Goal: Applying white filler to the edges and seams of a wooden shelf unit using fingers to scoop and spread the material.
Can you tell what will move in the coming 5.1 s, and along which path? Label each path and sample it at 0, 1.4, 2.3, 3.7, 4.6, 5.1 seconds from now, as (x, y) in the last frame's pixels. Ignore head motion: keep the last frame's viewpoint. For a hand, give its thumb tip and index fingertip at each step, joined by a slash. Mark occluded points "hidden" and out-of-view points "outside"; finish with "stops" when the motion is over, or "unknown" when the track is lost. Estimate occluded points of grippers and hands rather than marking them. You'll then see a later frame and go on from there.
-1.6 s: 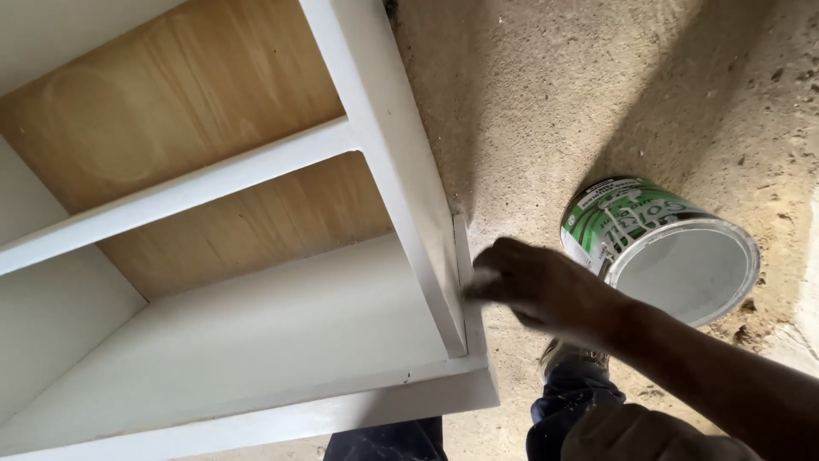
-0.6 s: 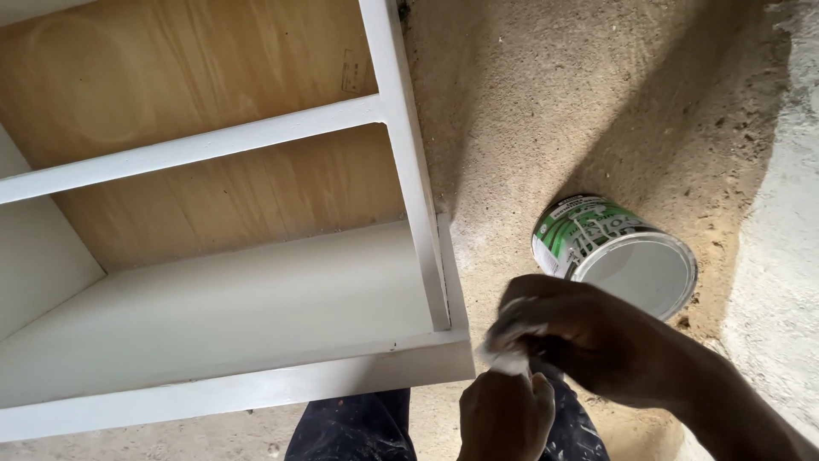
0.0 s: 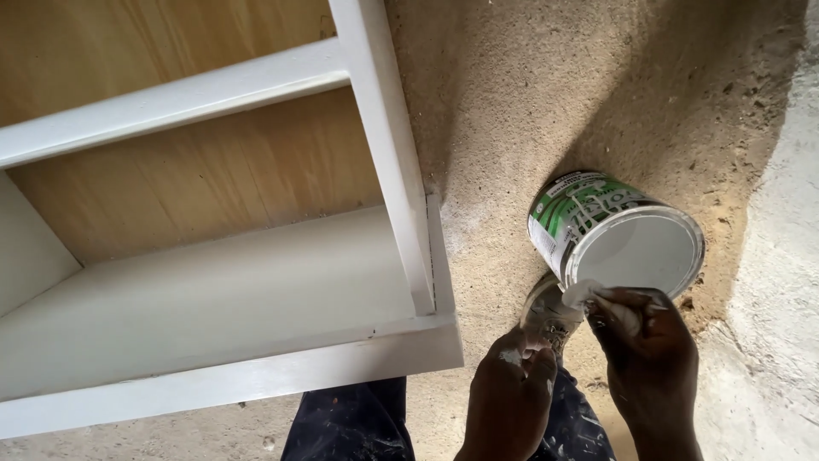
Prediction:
small white-coated applicator pad: (584, 296) (602, 257) (599, 281) (474, 340) (477, 357) (461, 228)
left hand: (546, 352)/(548, 343) (583, 367)/(586, 348) (573, 368)/(579, 352) (483, 344)/(492, 337) (472, 328)/(479, 323) (479, 326)/(488, 324)
right hand: (590, 303)/(605, 299) (618, 248)/(611, 247) (614, 272)/(610, 279) (490, 344)/(486, 330) (485, 304)/(474, 307) (468, 229)/(460, 215)

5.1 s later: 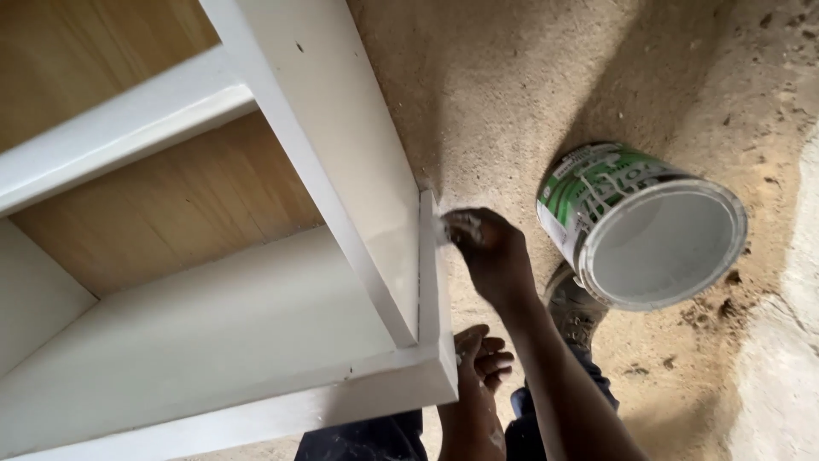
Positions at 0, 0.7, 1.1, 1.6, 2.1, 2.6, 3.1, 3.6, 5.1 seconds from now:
small white-coated applicator pad: (447, 229) (451, 305) (439, 186) (441, 381) (468, 390) (496, 399) (630, 237) hidden (519, 415)
left hand: (478, 335)/(488, 331) (494, 348)/(522, 349) (477, 326)/(491, 325) (452, 348)/(445, 325) (448, 365)/(453, 351) (469, 348)/(472, 335) (558, 363)/(571, 349) (556, 361)/(569, 347) (456, 433)/(474, 421)
right hand: (455, 231)/(445, 215) (480, 323)/(447, 296) (440, 188)/(431, 198) (466, 393)/(444, 375) (472, 407)/(486, 386) (516, 405)/(514, 398) (630, 238)/(622, 232) (627, 213)/(635, 234) (542, 431)/(538, 399)

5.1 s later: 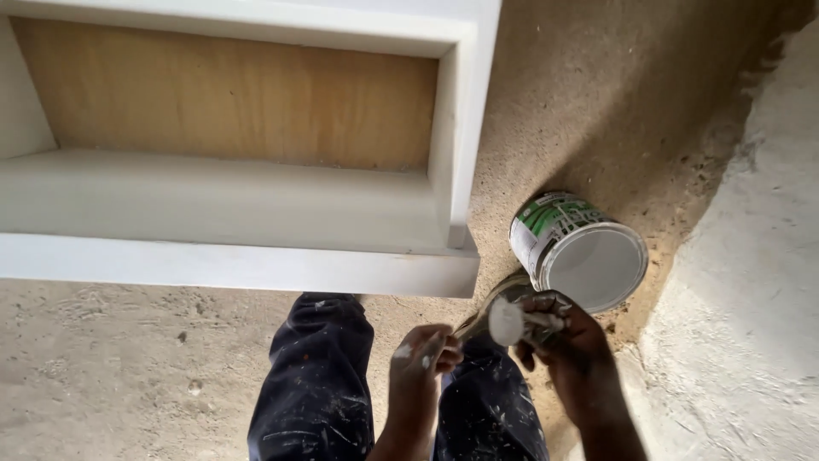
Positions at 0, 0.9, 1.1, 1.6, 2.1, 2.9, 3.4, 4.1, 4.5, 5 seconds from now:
small white-coated applicator pad: (507, 321) (307, 275) (350, 277) (315, 270) (444, 224) (201, 263) (469, 306) (465, 270) (247, 278) (645, 289)
left hand: (442, 338)/(456, 334) outside outside outside outside outside outside outside outside (524, 392)/(531, 382)
right hand: (524, 330)/(521, 315) (434, 288)/(447, 282) (448, 275)/(460, 272) (307, 286)/(315, 260) (455, 246)/(433, 232) (202, 282)/(189, 256) (469, 310)/(462, 303) (460, 271)/(459, 273) (244, 291)/(228, 279) (643, 288)/(652, 279)

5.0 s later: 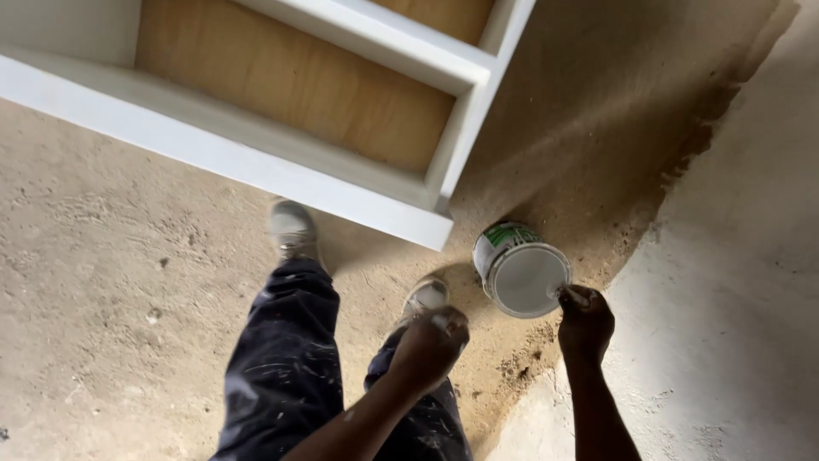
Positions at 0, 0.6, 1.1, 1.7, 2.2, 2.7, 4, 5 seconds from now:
small white-coated applicator pad: (562, 293) (540, 280) (354, 298) (140, 228) (168, 230) hidden (189, 260) (240, 158)
open green and white paint can: (521, 269) (509, 273) (350, 293) (176, 230) stops
left hand: (463, 327)/(468, 327) (506, 298)/(488, 273) (325, 330)/(322, 324) (139, 265)/(134, 252) (133, 339)/(158, 318) (163, 326)/(180, 309) (144, 345)/(160, 327) (198, 292)/(211, 275)
right hand: (560, 292)/(568, 288) (539, 285)/(544, 283) (347, 305)/(368, 274) (132, 232)/(143, 217) (165, 238)/(169, 230) (213, 194)/(222, 201) (172, 251)/(188, 251) (239, 164)/(240, 142)

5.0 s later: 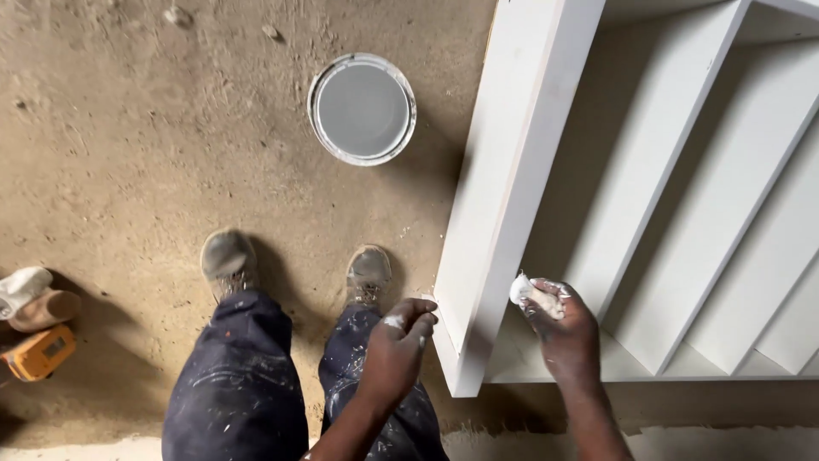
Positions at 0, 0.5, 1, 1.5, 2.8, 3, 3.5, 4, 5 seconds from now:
small white-coated applicator pad: (523, 291) (492, 333) (511, 287) (532, 171) (494, 352) (511, 314) (518, 288) (544, 203) (378, 129)
left hand: (430, 317)/(439, 312) (407, 349)/(419, 343) (418, 366)/(430, 365) (409, 363)/(423, 361) (441, 378)/(453, 376) (450, 375)/(458, 373) (490, 355)/(499, 355) (486, 326)/(495, 323) (345, 181)/(359, 184)
right hand: (526, 302)/(533, 286) (490, 341)/(498, 329) (513, 296)/(521, 282) (537, 170)/(552, 174) (492, 357)/(500, 352) (515, 314)/(520, 309) (523, 285)/(526, 283) (551, 201)/(558, 200) (378, 130)/(389, 118)

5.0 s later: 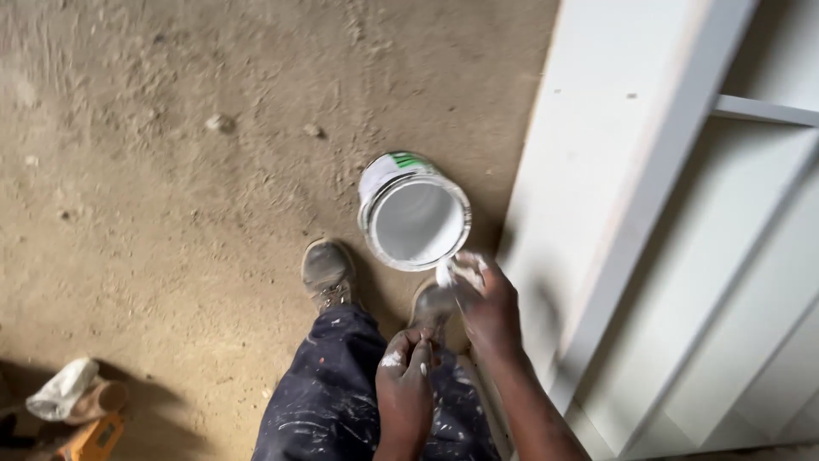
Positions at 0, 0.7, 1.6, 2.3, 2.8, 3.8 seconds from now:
small white-coated applicator pad: (447, 271) hidden (395, 241) (459, 296) (626, 252) (602, 329)
left hand: (423, 341)/(436, 344) (411, 297)/(410, 284) (383, 300)/(384, 287) (400, 292)/(402, 285) (515, 308)/(519, 299) (557, 319)/(544, 284)
right hand: (448, 276)/(456, 257) (426, 208)/(431, 210) (405, 233)/(400, 233) (466, 272)/(456, 281) (629, 258)/(639, 246) (610, 331)/(612, 324)

